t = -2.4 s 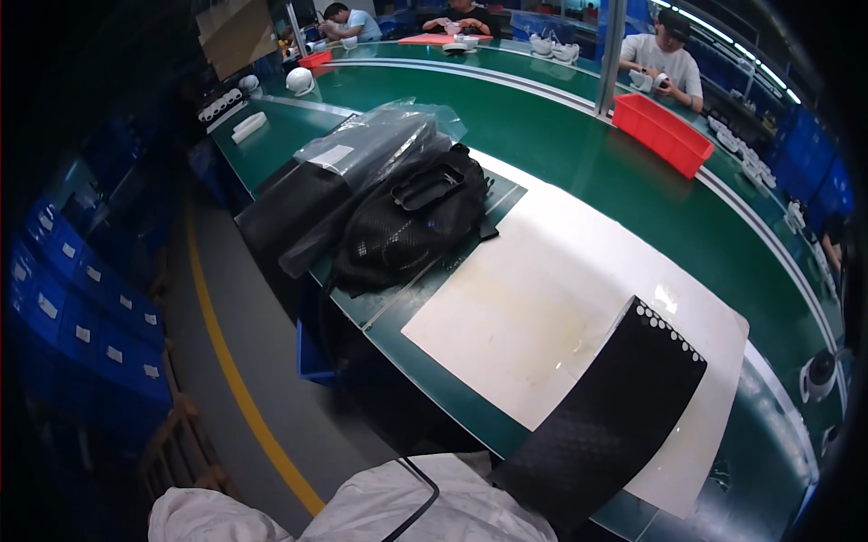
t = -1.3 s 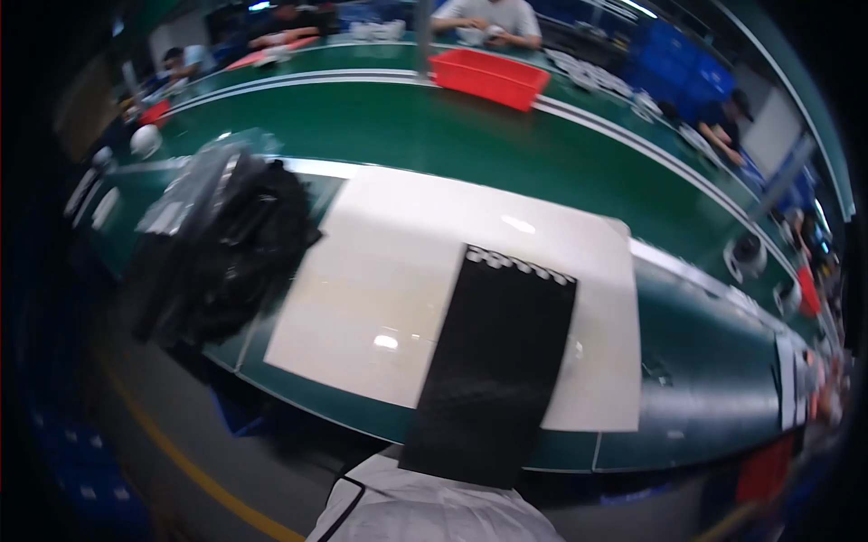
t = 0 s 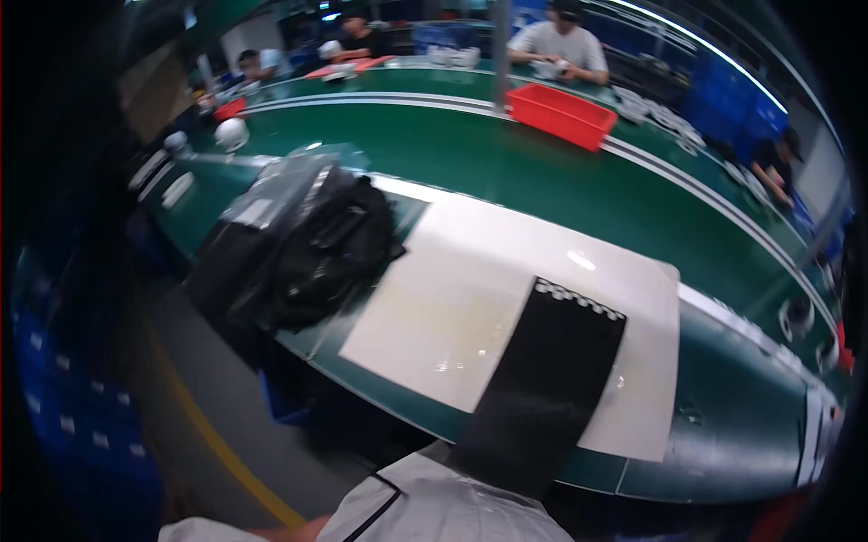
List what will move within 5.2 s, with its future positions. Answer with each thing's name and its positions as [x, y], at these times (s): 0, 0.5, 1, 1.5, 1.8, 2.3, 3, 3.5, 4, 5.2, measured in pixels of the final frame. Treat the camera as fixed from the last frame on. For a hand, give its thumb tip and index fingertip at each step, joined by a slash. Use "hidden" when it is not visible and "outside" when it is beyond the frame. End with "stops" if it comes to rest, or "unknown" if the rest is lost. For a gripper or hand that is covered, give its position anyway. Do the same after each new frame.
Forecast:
left hand: [366, 477]/[375, 485] [370, 484]/[388, 490] [351, 478]/[377, 493] [359, 496]/[360, 504] [359, 480]/[358, 492] [361, 478]/[357, 482] [527, 287]/[543, 269] [540, 325]/[539, 271] [543, 322]/[544, 280] [531, 339]/[533, 304]
right hand: outside [617, 520]/[609, 517] [594, 530]/[589, 529] outside/[581, 541] outside [616, 532]/[612, 532] [624, 346]/[624, 302] [600, 353]/[618, 306] [601, 352]/[621, 303] [608, 362]/[627, 324]

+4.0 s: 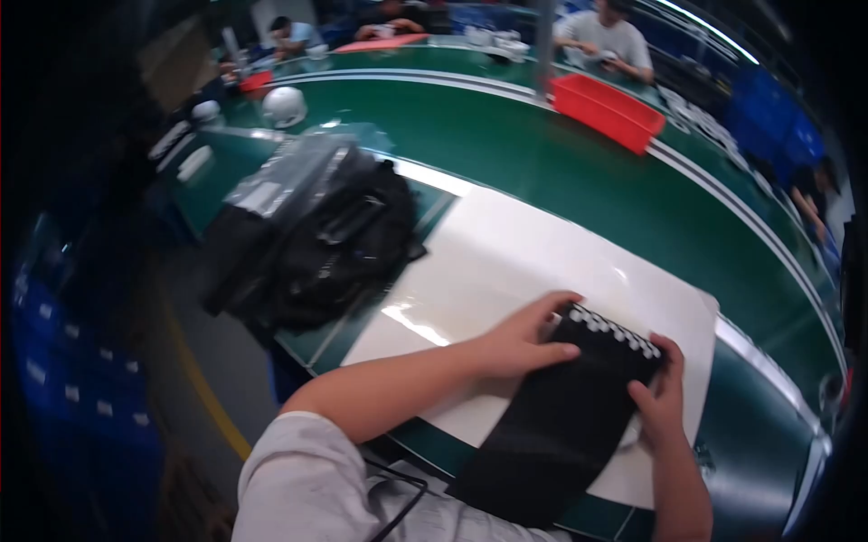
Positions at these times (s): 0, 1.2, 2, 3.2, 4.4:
black sheet of adhesive pads: [559, 415] [556, 428] [557, 435] stops
left hand: [575, 352]/[582, 302] [559, 370]/[568, 332] [574, 371]/[559, 370] [573, 372]/[580, 358] [581, 377]/[589, 351]
right hand: [630, 391]/[658, 335] [636, 402]/[664, 366] [645, 393]/[655, 384] [627, 395]/[644, 373] [631, 395]/[651, 371]

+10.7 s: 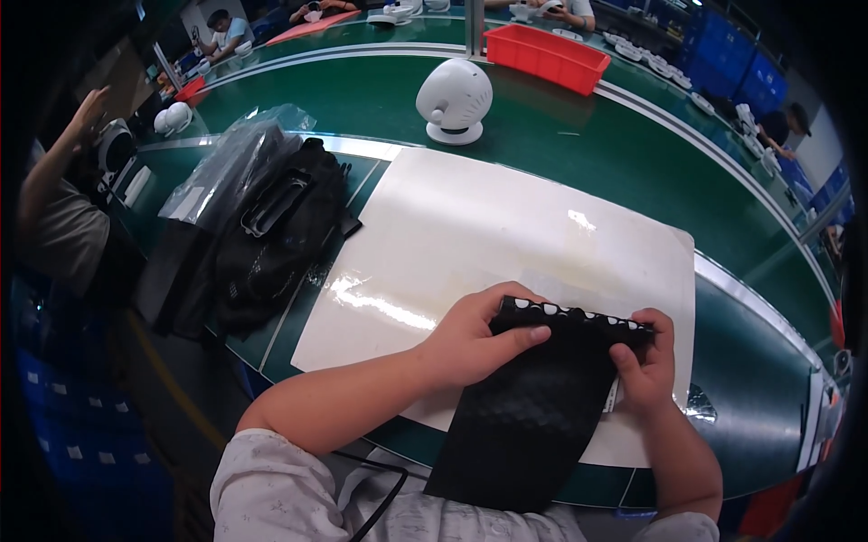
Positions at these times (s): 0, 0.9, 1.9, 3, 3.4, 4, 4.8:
black sheet of adhesive pads: [533, 401] [529, 391] [492, 383] [507, 461] [517, 462] [515, 470] [535, 471]
small white round fan with base: [454, 100] [454, 100] [568, 162] [595, 367] stops
small black round pad: hidden hidden hidden hidden hidden [608, 471] [662, 352]
small black round pad: hidden hidden hidden hidden hidden [675, 523] [768, 269]
left hand: [540, 337]/[542, 311] [533, 326]/[532, 304] [494, 321]/[505, 292] [497, 435]/[519, 416] [500, 440]/[519, 420] [510, 446]/[531, 431] [510, 453]/[538, 442]

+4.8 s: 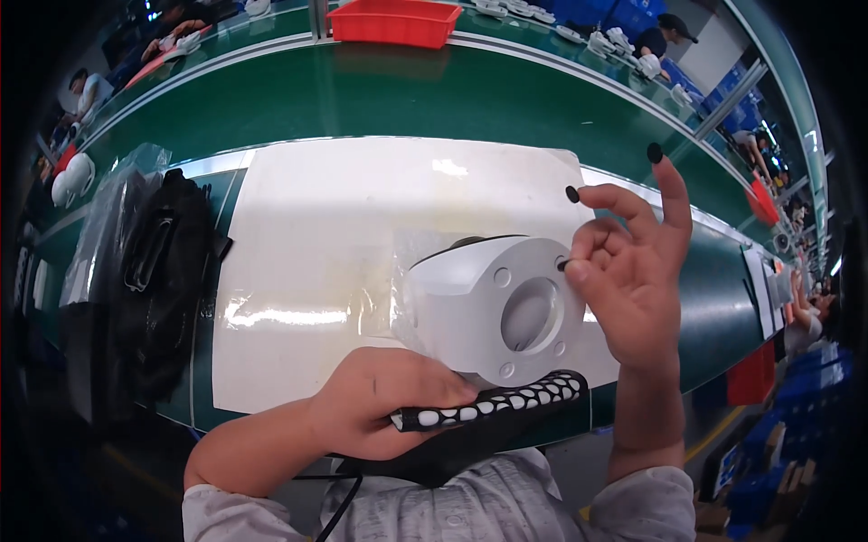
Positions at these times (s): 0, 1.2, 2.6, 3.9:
black sheet of adhesive pads: [475, 425] [466, 428] [458, 429] [496, 410]
small white round fan with base: [495, 306] [495, 306] [495, 306] [565, 105]
small black round pad: [572, 194] [515, 281] [506, 264] hidden
small black round pad: [655, 153] [560, 215] [511, 361] hidden
right hand: [580, 265]/[641, 160] [528, 294]/[548, 214] [556, 366]/[569, 361] [544, 143]/[543, 134]

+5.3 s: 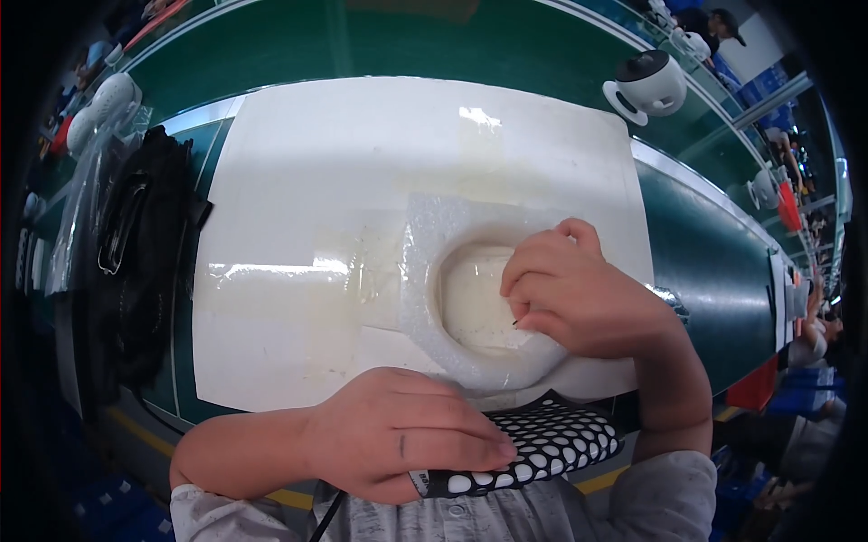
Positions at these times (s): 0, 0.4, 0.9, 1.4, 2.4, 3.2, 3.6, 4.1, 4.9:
black sheet of adhesive pads: [532, 450] [514, 432] [475, 406] [450, 382] [446, 387] [450, 387] [447, 378] stops
small black round pad: [517, 322] [655, 306] [662, 322] [575, 328] hidden hidden hidden hidden hidden
left hand: [461, 481]/[504, 458] [452, 446]/[484, 419] [435, 397]/[445, 356] [418, 355]/[418, 315] [428, 358]/[423, 315] [431, 357]/[432, 319] [432, 347]/[427, 309] unknown
right hand: [538, 321]/[543, 317] [645, 302]/[638, 297] [666, 307]/[640, 309] [581, 318]/[578, 315] [556, 330]/[564, 323] [551, 324]/[556, 304] [549, 319]/[556, 304] [557, 315]/[522, 303] [550, 317]/[539, 307]

